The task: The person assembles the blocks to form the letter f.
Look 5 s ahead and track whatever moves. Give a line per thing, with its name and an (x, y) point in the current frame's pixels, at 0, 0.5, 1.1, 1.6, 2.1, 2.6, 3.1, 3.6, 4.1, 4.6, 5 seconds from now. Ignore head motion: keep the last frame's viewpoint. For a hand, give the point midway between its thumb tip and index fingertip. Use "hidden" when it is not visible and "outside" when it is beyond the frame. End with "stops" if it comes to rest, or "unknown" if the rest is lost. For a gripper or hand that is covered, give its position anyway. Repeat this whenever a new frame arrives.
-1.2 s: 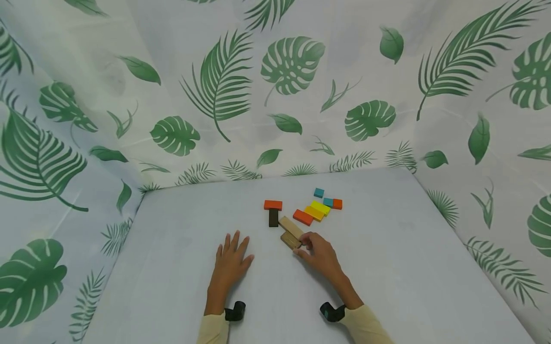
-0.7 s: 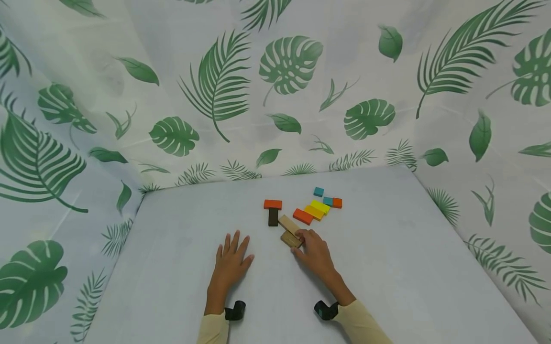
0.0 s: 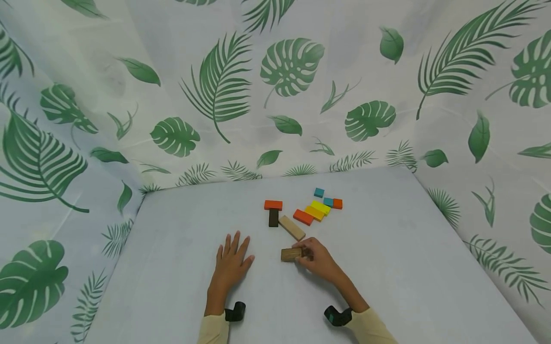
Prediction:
short brown wooden block: (291, 254) (293, 267) (292, 269) (290, 273) stops
right hand: (304, 252) (302, 252) (298, 267) (296, 272) (294, 273) (294, 274) (294, 272) (308, 237) (293, 233) (296, 233) (301, 235)

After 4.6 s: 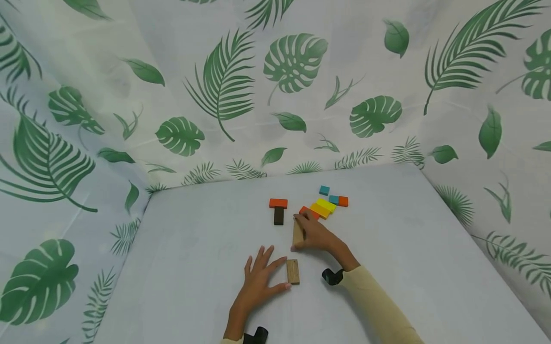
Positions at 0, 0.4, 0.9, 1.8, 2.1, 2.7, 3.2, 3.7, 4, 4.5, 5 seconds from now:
long pale wooden block: (298, 233) (298, 233) (293, 240) (292, 240) (292, 240) (292, 240) stops

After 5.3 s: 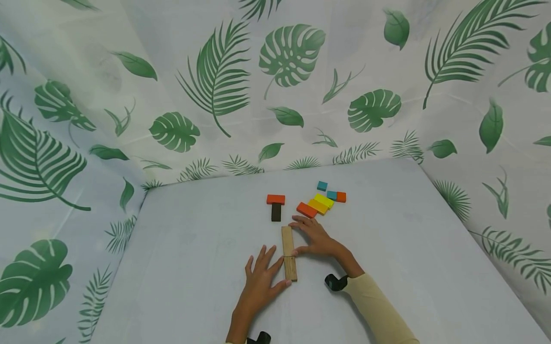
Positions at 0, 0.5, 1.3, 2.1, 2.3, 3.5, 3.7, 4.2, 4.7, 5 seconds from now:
orange rectangular block: (307, 209) (307, 209) (307, 209) (307, 209) (307, 209) (303, 218) (300, 217) (289, 214) (279, 213) (276, 215)
right hand: (299, 238) (299, 239) (299, 239) (300, 234) (306, 222) (309, 219) (308, 217) (296, 214) (286, 214) (284, 215)

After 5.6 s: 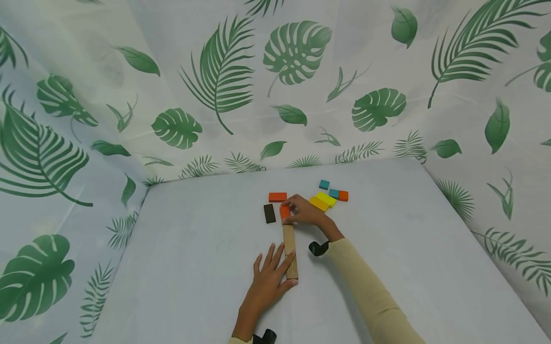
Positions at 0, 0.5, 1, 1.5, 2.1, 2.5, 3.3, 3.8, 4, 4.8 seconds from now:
right hand: (291, 213) (294, 212) (295, 212) (295, 213) (294, 213) (294, 213) (294, 213) (294, 213) (295, 211) (321, 206)

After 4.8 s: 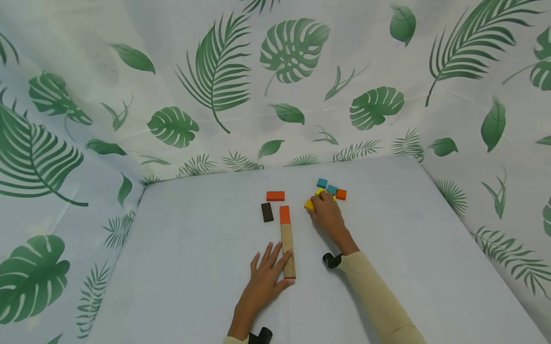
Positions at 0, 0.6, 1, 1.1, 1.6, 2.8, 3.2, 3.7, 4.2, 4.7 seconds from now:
golden yellow block: (310, 204) (301, 208) (301, 207) (301, 205) (298, 207) stops
right hand: (318, 205) (307, 208) (308, 208) (308, 205) (304, 207) (303, 210) (301, 207) (295, 207) stops

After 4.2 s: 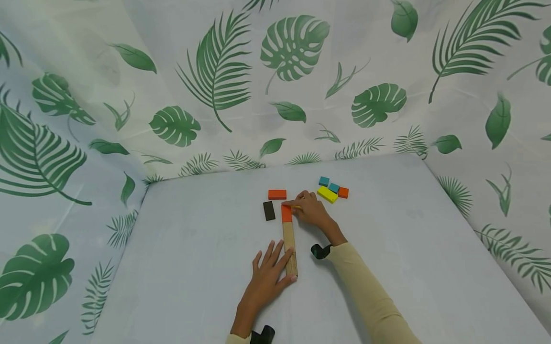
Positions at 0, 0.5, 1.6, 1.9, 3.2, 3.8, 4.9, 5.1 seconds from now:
right hand: (297, 206) (294, 206) (300, 203) (309, 201) (304, 243) stops

